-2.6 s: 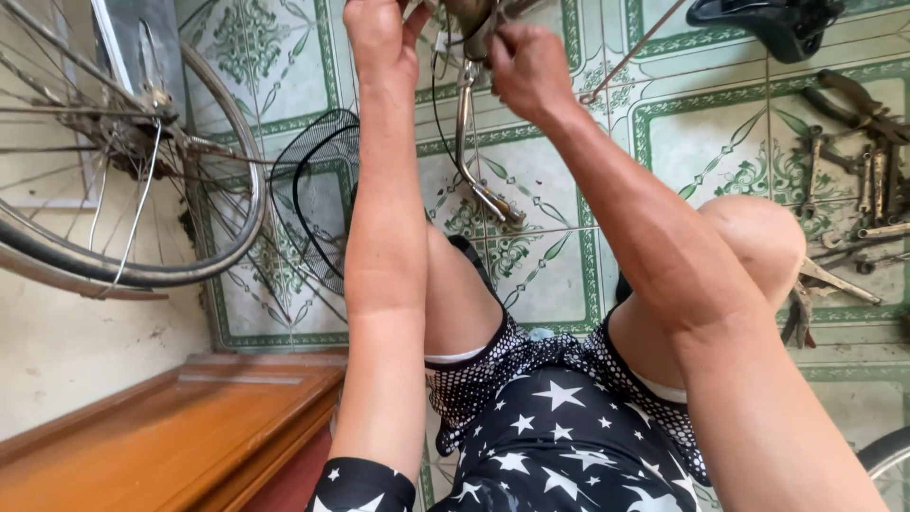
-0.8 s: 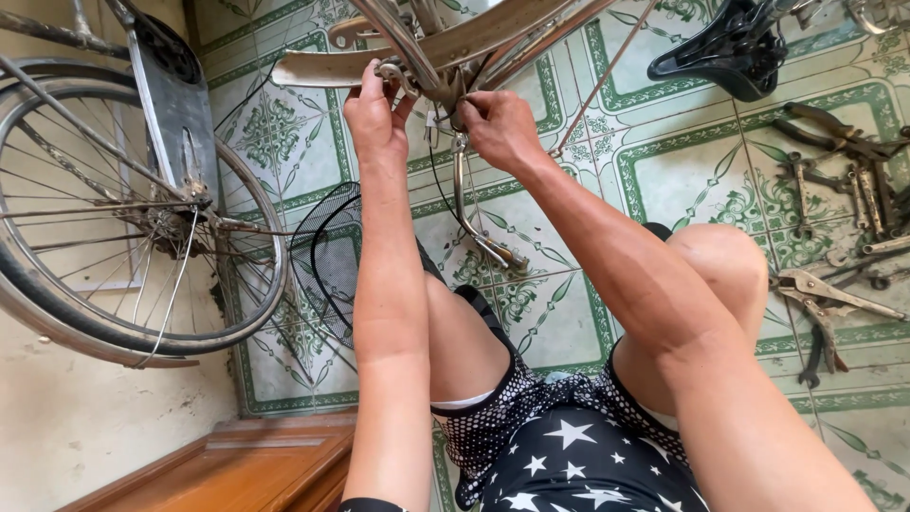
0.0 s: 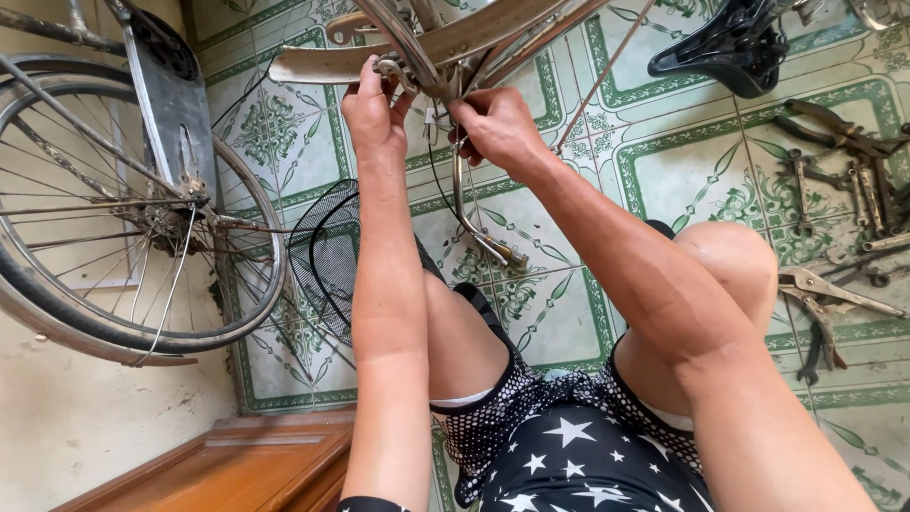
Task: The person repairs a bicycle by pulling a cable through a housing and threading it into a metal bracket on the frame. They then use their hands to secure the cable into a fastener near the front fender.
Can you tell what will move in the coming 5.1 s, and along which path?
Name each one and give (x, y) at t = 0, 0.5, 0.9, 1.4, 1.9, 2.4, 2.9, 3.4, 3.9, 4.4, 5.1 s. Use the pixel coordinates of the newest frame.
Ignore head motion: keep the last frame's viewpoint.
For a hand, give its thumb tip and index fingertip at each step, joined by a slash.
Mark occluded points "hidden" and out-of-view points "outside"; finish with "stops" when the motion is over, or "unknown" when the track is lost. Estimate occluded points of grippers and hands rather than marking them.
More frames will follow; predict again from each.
right hand: (455, 102)/(451, 124) (451, 90)/(448, 115) (458, 95)/(455, 115) (457, 111)/(452, 119) (455, 105)/(450, 124) (454, 103)/(449, 122) (454, 100)/(450, 122) (456, 103)/(451, 117) (463, 99)/(455, 116) (459, 95)/(452, 112) (463, 94)/(458, 101)

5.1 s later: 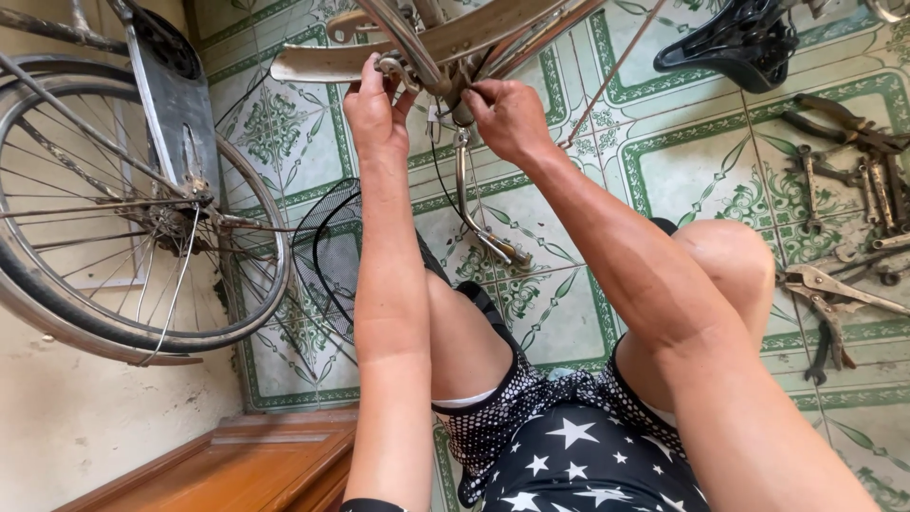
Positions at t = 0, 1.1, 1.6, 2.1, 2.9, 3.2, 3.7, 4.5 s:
small metal socket wrench: (464, 110) (459, 125) (458, 122) (459, 115) (461, 126) (459, 129) (457, 121) (459, 113)
right hand: (466, 92)/(461, 99) (455, 99)/(450, 117) (457, 95)/(452, 114) (460, 98)/(459, 117) (458, 102)/(453, 121) (455, 101)/(451, 122) (457, 93)/(452, 114) (457, 93)/(454, 114)

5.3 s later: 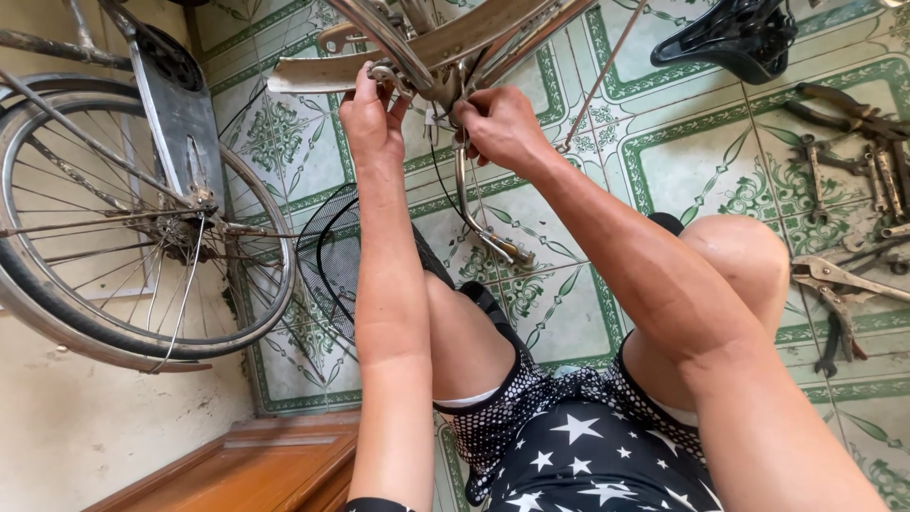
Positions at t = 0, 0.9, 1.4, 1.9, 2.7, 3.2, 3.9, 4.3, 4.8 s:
right hand: (458, 106)/(455, 125) (458, 95)/(454, 112) (458, 103)/(455, 114) (456, 101)/(453, 125) (455, 96)/(454, 114) (453, 115)/(453, 125) (453, 96)/(452, 119) stops

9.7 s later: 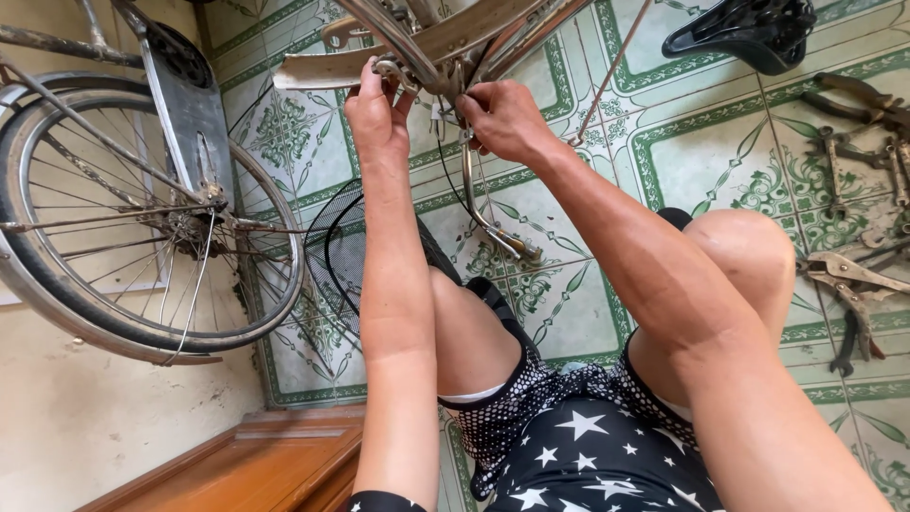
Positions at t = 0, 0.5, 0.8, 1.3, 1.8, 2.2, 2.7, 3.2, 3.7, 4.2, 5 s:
right hand: (458, 100)/(456, 114) (459, 85)/(456, 110) (459, 81)/(454, 103) (459, 81)/(455, 105) (465, 85)/(465, 105) (464, 95)/(462, 104) (458, 85)/(457, 114) (461, 83)/(460, 103) (468, 94)/(470, 107) (464, 91)/(461, 113) (469, 80)/(464, 105)

